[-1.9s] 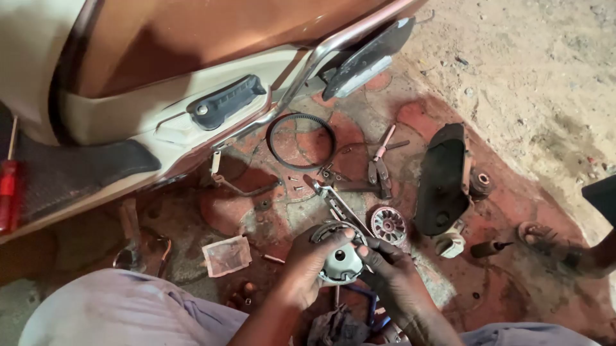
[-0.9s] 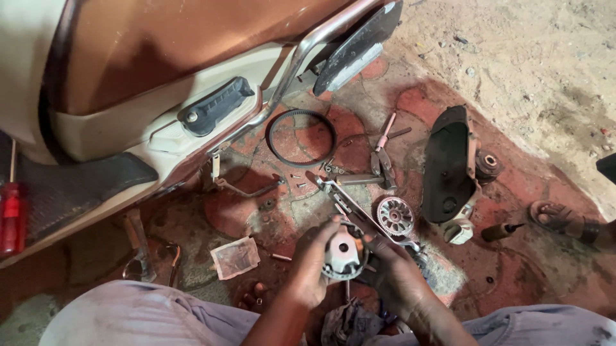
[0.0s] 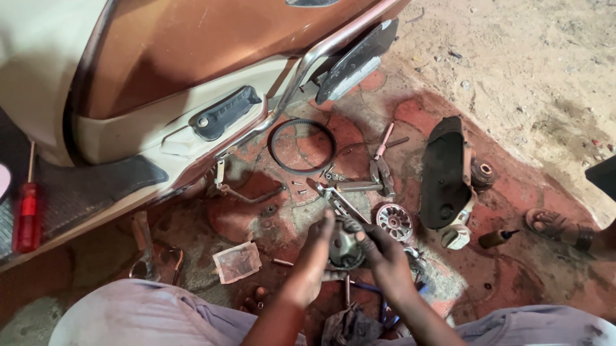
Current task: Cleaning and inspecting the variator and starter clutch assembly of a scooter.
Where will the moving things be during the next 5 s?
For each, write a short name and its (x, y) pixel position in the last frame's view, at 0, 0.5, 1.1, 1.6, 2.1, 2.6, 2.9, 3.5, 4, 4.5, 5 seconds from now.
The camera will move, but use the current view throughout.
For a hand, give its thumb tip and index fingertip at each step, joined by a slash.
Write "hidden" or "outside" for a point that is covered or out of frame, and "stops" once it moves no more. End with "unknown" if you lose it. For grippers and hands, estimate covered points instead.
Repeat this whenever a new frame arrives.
round metal variator pulley: (345, 245) (296, 218) (271, 220) (271, 210) (282, 226) (292, 228) (291, 236) (319, 231) (220, 193) (186, 161) (183, 160)
blue-grey cleaning rag: (350, 328) (350, 328) (316, 280) (286, 226) (291, 247) (318, 202) (342, 266) (313, 319) (348, 203) (317, 274) (317, 274)
small plastic grease packet: (237, 262) (237, 262) (237, 262) (237, 262) (237, 262) (237, 262) (237, 262) (237, 262) (237, 262) (247, 254) (254, 259)
left hand: (327, 212)/(336, 224) (261, 190)/(306, 166) (259, 191)/(277, 176) (271, 201)/(295, 195) (255, 190)/(306, 198) (278, 192)/(305, 192) (297, 197)/(307, 194) (341, 245)/(349, 204) (214, 154)/(239, 145) (156, 140)/(190, 122) (165, 139)/(191, 120)
right hand: (361, 236)/(354, 232) (342, 284)/(343, 275) (317, 274)/(309, 262) (280, 174)/(279, 176) (296, 276)/(305, 268) (324, 204)/(332, 205) (361, 238)/(350, 236) (309, 277)/(306, 258) (346, 257)/(345, 241) (234, 263)/(232, 258) (245, 267)/(246, 267)

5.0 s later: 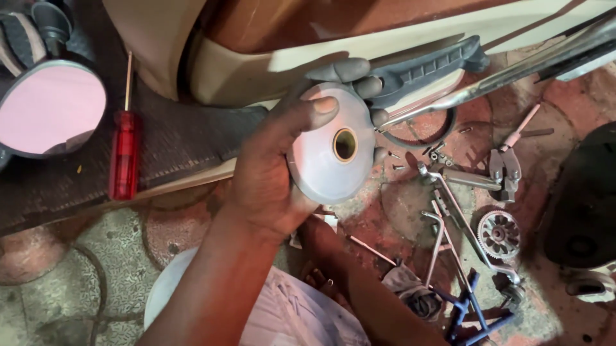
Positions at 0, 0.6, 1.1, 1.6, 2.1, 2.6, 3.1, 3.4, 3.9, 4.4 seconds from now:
round metal variator pulley: (332, 144) (340, 154) (345, 157) (342, 154) (332, 157) (332, 156) (366, 216) (398, 254) (429, 269) (431, 272)
small plastic grease packet: (318, 227) (317, 222) (309, 232) (312, 225) (314, 223) (318, 221) (319, 247) stops
left hand: (321, 107)/(355, 73) (333, 111)/(358, 74) (341, 113)/(373, 83) (343, 105)/(367, 74) (329, 107)/(355, 77) (332, 110)/(361, 81) (407, 180)/(414, 172) (447, 229)/(449, 221) (472, 240)/(473, 242) (487, 268)/(475, 238)
right hand: (304, 229)/(305, 228) (301, 243)/(288, 236) (301, 193)/(296, 190) (304, 233)/(292, 211) (306, 224)/(305, 220) (303, 243)/(289, 227) (408, 288)/(389, 246) outside/(462, 286) outside/(462, 301) outside/(421, 266)

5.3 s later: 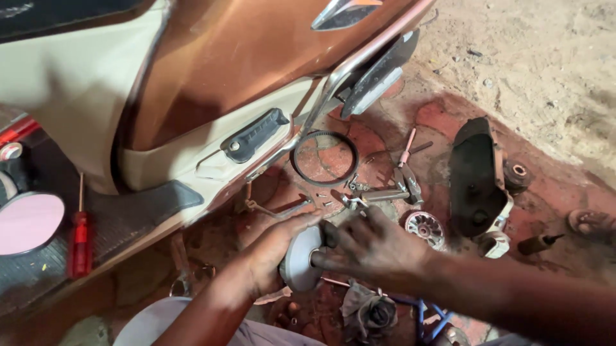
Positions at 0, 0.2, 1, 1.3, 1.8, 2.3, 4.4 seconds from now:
round metal variator pulley: (304, 259) (306, 249) (296, 233) (299, 236) (298, 242) (301, 240) (320, 260)
blue-grey cleaning rag: (369, 311) (369, 311) hidden hidden hidden (338, 337) hidden
left hand: (317, 214)/(327, 220) (324, 222)/(334, 221) (266, 200)/(302, 189) (274, 198)/(309, 191) (295, 214)/(324, 200) (312, 245)/(330, 215) (346, 274)/(347, 251)
right hand: (369, 261)/(310, 247) (348, 320)/(322, 259) (319, 302)/(322, 230) (320, 297)/(319, 223) (338, 296)/(322, 245) (322, 327)/(317, 259) (357, 282)/(349, 257)

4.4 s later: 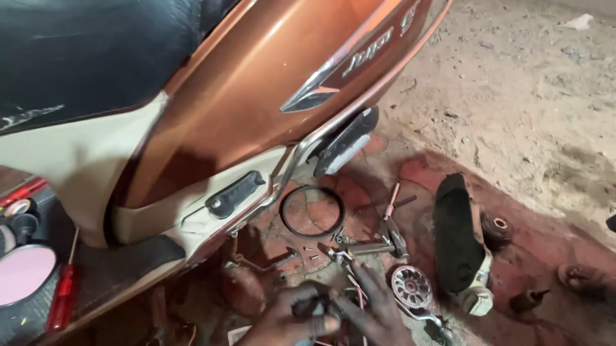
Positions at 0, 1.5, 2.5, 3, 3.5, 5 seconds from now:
round metal variator pulley: (308, 315) (305, 299) (302, 323) (306, 340) (302, 317) (295, 316)
cylindrical steel sleeve: hidden (340, 299) (333, 322) (337, 302) (347, 304) hidden
left hand: (333, 329)/(335, 304) (340, 320)/(339, 277) (321, 339)/(328, 310) (322, 309)/(341, 301) (301, 268)/(330, 271) (318, 282)/(326, 249)
right hand: (347, 337)/(337, 310) (362, 292)/(340, 287) (343, 339)/(331, 310) (358, 318)/(355, 297) (357, 315)/(350, 303) (339, 323)/(355, 265)

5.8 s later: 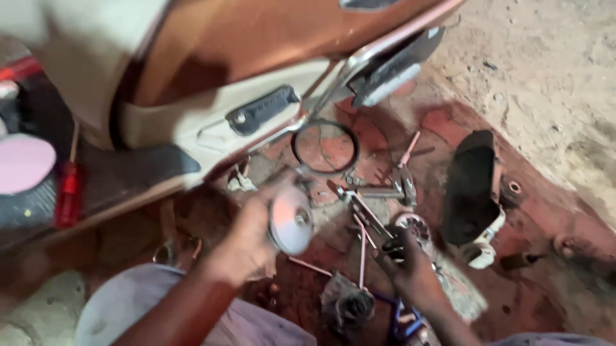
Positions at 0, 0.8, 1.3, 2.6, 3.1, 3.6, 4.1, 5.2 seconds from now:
round metal variator pulley: (291, 220) (287, 229) (312, 235) (316, 246) (315, 233) (313, 213) (311, 212) (311, 273)
blue-grey cleaning rag: (346, 304) (328, 276) (362, 272) (335, 238) (333, 234) (312, 246) (304, 257) (310, 237)
cylindrical steel sleeve: (302, 218) (300, 226) (318, 225) (326, 248) (325, 233) (322, 218) (319, 217) (316, 269)
left hand: (290, 177)/(310, 177) (296, 188)/(306, 189) (312, 209)/(320, 205) (325, 252)/(328, 207) (327, 235)/(320, 199) (323, 221)/(309, 190) (318, 219)/(302, 185) (310, 277)/(323, 191)
right hand: (378, 260)/(392, 235) (342, 270)/(347, 263) (354, 243)/(364, 226) (334, 242)/(325, 232) (333, 230)/(335, 220) (323, 232)/(330, 227) (318, 260)/(320, 250) (329, 266)/(319, 252)

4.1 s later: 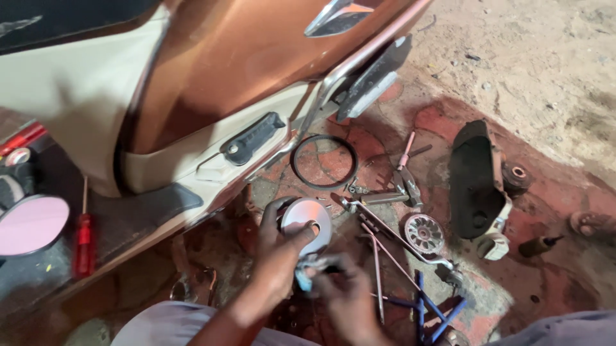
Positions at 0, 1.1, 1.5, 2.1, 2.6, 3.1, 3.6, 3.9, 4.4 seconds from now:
round metal variator pulley: (306, 225) (313, 285) (300, 235) (313, 285) (307, 266) (322, 263) (326, 286) (347, 234) (344, 237)
blue-grey cleaning rag: (310, 271) (313, 249) (322, 295) (336, 306) (344, 313) stops
cylindrical steel sleeve: (314, 229) (317, 281) (304, 233) hidden hidden hidden hidden hidden hidden
left hand: (313, 231)/(295, 200) (312, 290)/(316, 203) (302, 239)/(286, 177) (324, 276)/(323, 266) (313, 268)/(303, 245) (317, 274)/(306, 250) unknown
right hand: (320, 272)/(321, 262) (329, 276)/(316, 263) (337, 296)/(333, 283) (326, 273)/(319, 265) (315, 258)/(319, 245) (323, 269)/(334, 253) (316, 285)/(340, 261) (343, 252)/(358, 229) (349, 235)/(358, 214)

